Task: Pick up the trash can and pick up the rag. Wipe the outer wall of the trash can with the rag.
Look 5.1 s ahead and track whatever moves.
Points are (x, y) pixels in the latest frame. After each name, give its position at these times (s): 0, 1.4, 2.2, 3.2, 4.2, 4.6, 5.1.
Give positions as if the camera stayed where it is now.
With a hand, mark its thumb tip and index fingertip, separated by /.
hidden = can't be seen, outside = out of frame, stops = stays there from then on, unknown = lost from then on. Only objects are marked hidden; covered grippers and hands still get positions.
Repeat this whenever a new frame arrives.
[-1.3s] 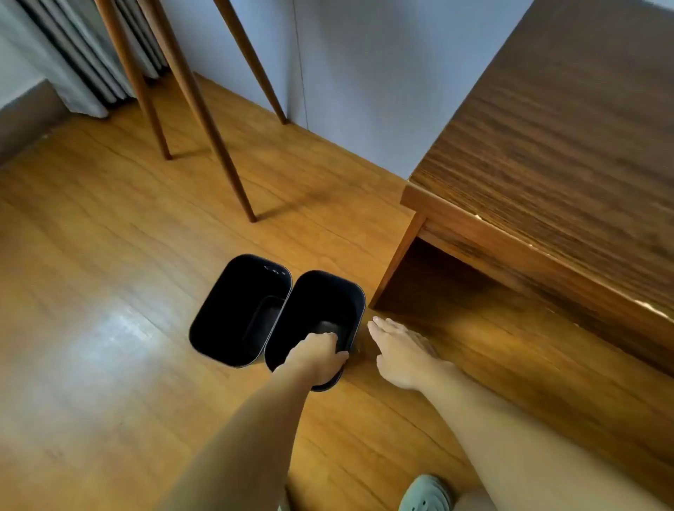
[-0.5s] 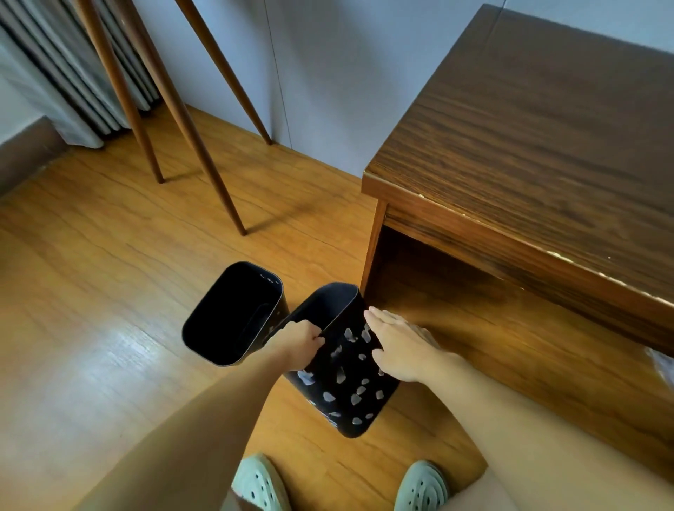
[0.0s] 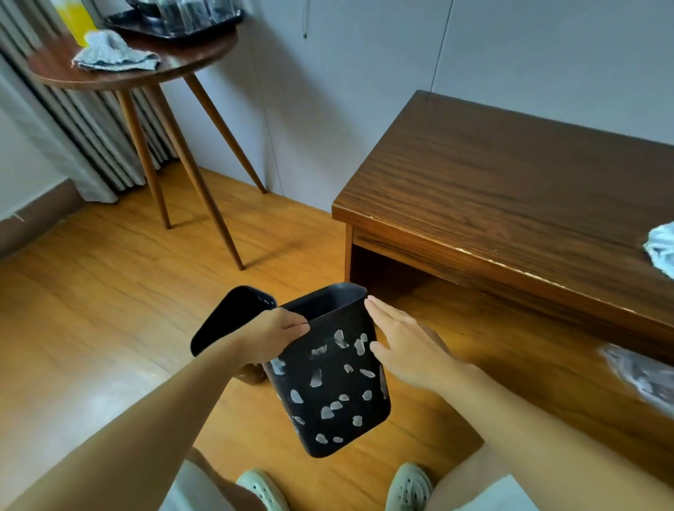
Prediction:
black rectangular trash can: (332, 374) (343, 361) (344, 346) (375, 386) (361, 387) (376, 375) (375, 380)
light blue striped rag: (662, 249) (512, 243) (450, 239) (426, 251) (317, 293) (310, 345) (338, 312)
left hand: (305, 324)/(300, 345) (283, 309)/(298, 331) (264, 305)/(285, 319) (288, 353)/(311, 356) (278, 366)/(264, 315) (273, 358)/(257, 311) (276, 364)/(266, 309)
right hand: (371, 334)/(365, 291) (511, 286)/(517, 245) (455, 247)/(453, 256) (426, 234)/(427, 216) (331, 316)/(319, 240) (317, 395)/(298, 325) (313, 364)/(319, 278)

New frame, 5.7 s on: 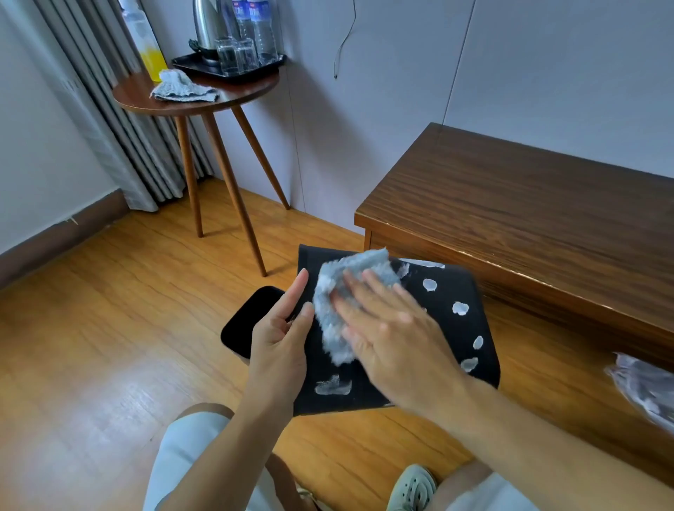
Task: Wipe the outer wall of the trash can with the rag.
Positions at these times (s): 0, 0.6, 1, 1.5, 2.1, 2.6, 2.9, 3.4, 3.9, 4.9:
black rectangular trash can: (394, 331) (396, 327) (396, 324) (385, 328) (383, 320) (373, 316) (370, 316) (377, 312) (377, 315) (383, 307)
light blue striped rag: (350, 297) (344, 314) (354, 280) (377, 262) (347, 282) (352, 274) (364, 259) (352, 266) (342, 266) (354, 253)
left hand: (309, 305)/(306, 272) (312, 309)/(310, 273) (309, 306)/(309, 266) (305, 305)/(304, 265) (300, 303)/(289, 255) (294, 303)/(292, 260) (287, 303)/(284, 261) (295, 303)/(291, 258) (292, 304)/(287, 261) (295, 299)/(292, 252)
right hand: (345, 322)/(334, 283) (342, 347)/(329, 307) (353, 304)/(342, 261) (375, 282)/(371, 243) (348, 309)/(337, 265) (348, 300)/(343, 259) (366, 281)/(359, 244) (355, 292)/(347, 252) (348, 289)/(339, 251) (359, 281)/(349, 243)

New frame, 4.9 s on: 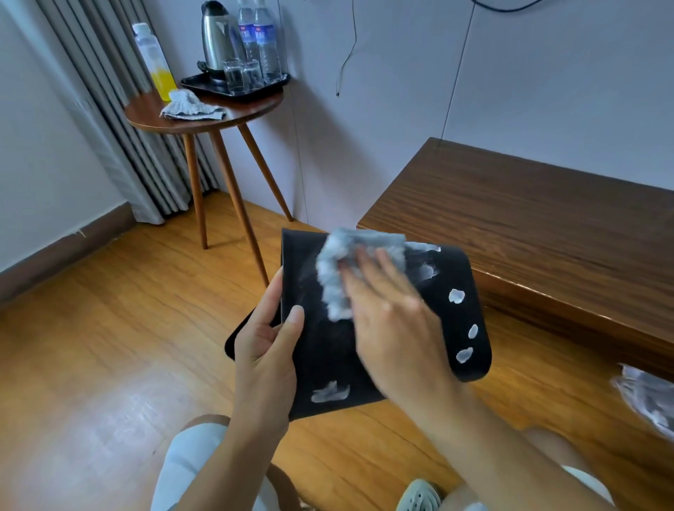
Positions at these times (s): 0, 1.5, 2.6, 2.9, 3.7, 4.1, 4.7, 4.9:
black rectangular trash can: (383, 318) (377, 317) (377, 315) (371, 321) (368, 321) (372, 328) (364, 307) (349, 306)
light blue striped rag: (356, 267) (350, 286) (352, 269) (403, 244) (350, 281) (322, 299) (351, 306) (418, 269)
left hand: (300, 311)/(296, 266) (298, 307)/(287, 262) (292, 312)/(283, 266) (301, 316)/(294, 263) (288, 316)/(276, 270) (290, 318)/(281, 274) (283, 302)/(269, 259) (273, 300)/(259, 256)
right hand: (360, 293)/(351, 257) (349, 315)/(343, 274) (346, 301)/(341, 254) (392, 261)/(393, 227) (352, 309)/(343, 273) (323, 334)/(312, 297) (348, 345)/(341, 306) (414, 295)/(408, 266)

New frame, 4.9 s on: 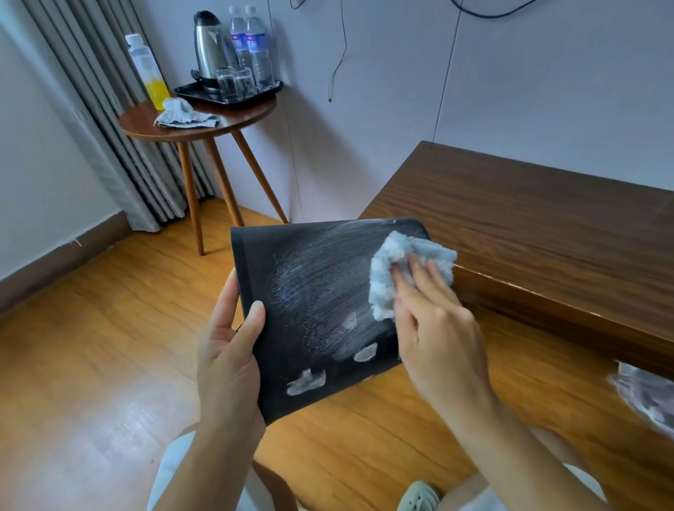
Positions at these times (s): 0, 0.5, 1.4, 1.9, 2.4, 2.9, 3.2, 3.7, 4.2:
black rectangular trash can: (339, 308) (343, 303) (351, 306) (336, 318) (341, 324) (353, 324) (338, 336) (331, 323) (336, 334)
light blue striped rag: (406, 270) (360, 287) (358, 304) (418, 279) (414, 277) (330, 322) (410, 293) (392, 284) (361, 320)
left hand: (264, 304)/(249, 260) (265, 305)/(251, 264) (278, 302)/(263, 262) (261, 310)/(236, 268) (277, 317)/(246, 257) (282, 317)/(283, 279) (275, 331)/(275, 288) (267, 328)/(263, 286) (280, 332)/(282, 292)
right hand: (403, 295)/(398, 267) (364, 314)/(353, 283) (353, 336)/(344, 302) (419, 303)/(413, 274) (413, 297)/(411, 271) (323, 360)/(314, 329) (413, 309)/(405, 295) (387, 310)/(384, 287) (373, 293)/(356, 300)

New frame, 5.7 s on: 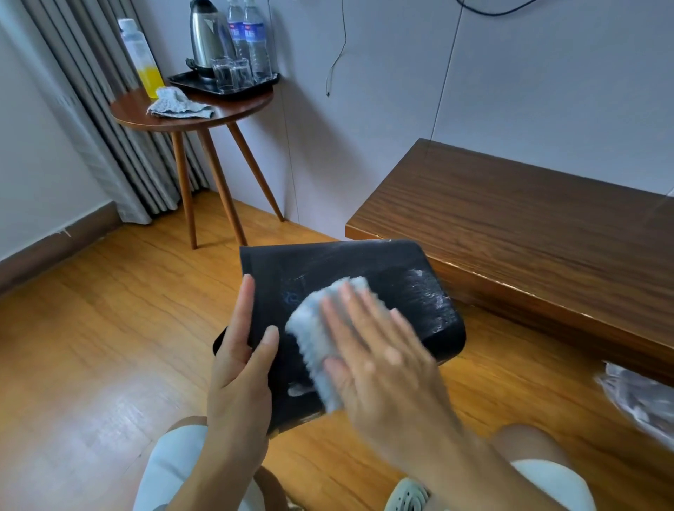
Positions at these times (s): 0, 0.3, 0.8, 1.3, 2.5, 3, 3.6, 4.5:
black rectangular trash can: (345, 321) (348, 317) (354, 321) (354, 322) (383, 333) (383, 335) (386, 347) (352, 303)
light blue striped rag: (326, 332) (368, 298) (354, 287) (371, 262) (325, 287) (323, 285) (336, 272) (314, 317)
left hand: (272, 325)/(251, 273) (278, 320)/(292, 288) (295, 328)/(302, 286) (294, 332)/(303, 288) (313, 341)/(319, 297) (300, 346)/(313, 303) (311, 341)/(325, 301) (274, 310)/(286, 271)
right hand: (331, 347)/(331, 290) (360, 308)/(367, 256) (342, 294)/(355, 243) (361, 264)/(369, 222) (336, 302)/(325, 251) (336, 302)/(324, 252) (345, 281)/(333, 237) (311, 337)/(303, 284)

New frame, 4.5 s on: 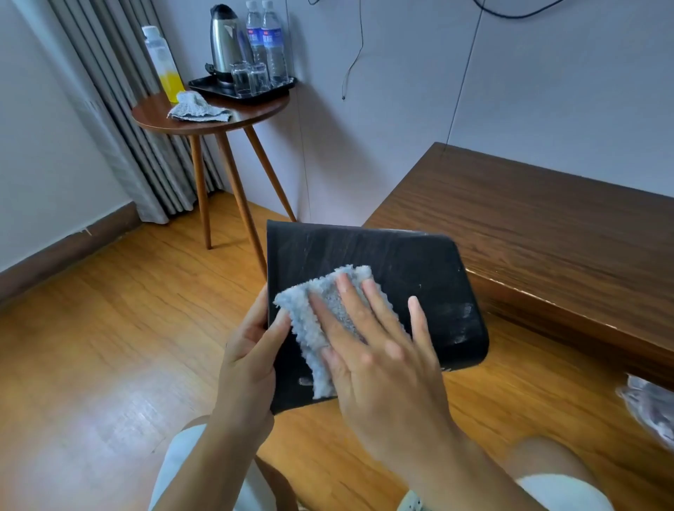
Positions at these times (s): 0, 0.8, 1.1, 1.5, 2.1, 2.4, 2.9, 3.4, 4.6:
black rectangular trash can: (371, 309) (381, 330) (354, 312) (371, 296) (368, 294) (375, 291) (372, 295) (359, 298) (377, 351)
light blue striped rag: (332, 321) (398, 267) (402, 296) (332, 315) (355, 315) (367, 316) (357, 323) (434, 297) (474, 294)
left hand: (292, 313)/(305, 275) (328, 332)/(340, 287) (278, 317)/(288, 276) (292, 308)/(300, 265) (283, 299)/(293, 262) (305, 295)/(312, 258) (300, 296)/(307, 263) (288, 292)/(291, 256) (289, 355)/(271, 242)
right hand: (329, 342)/(321, 288) (404, 270)/(401, 231) (406, 312)/(400, 266) (321, 341)/(317, 287) (355, 342)/(350, 285) (354, 338)/(357, 284) (349, 347)/(346, 294) (420, 318)/(425, 273) (460, 299)/(467, 260)

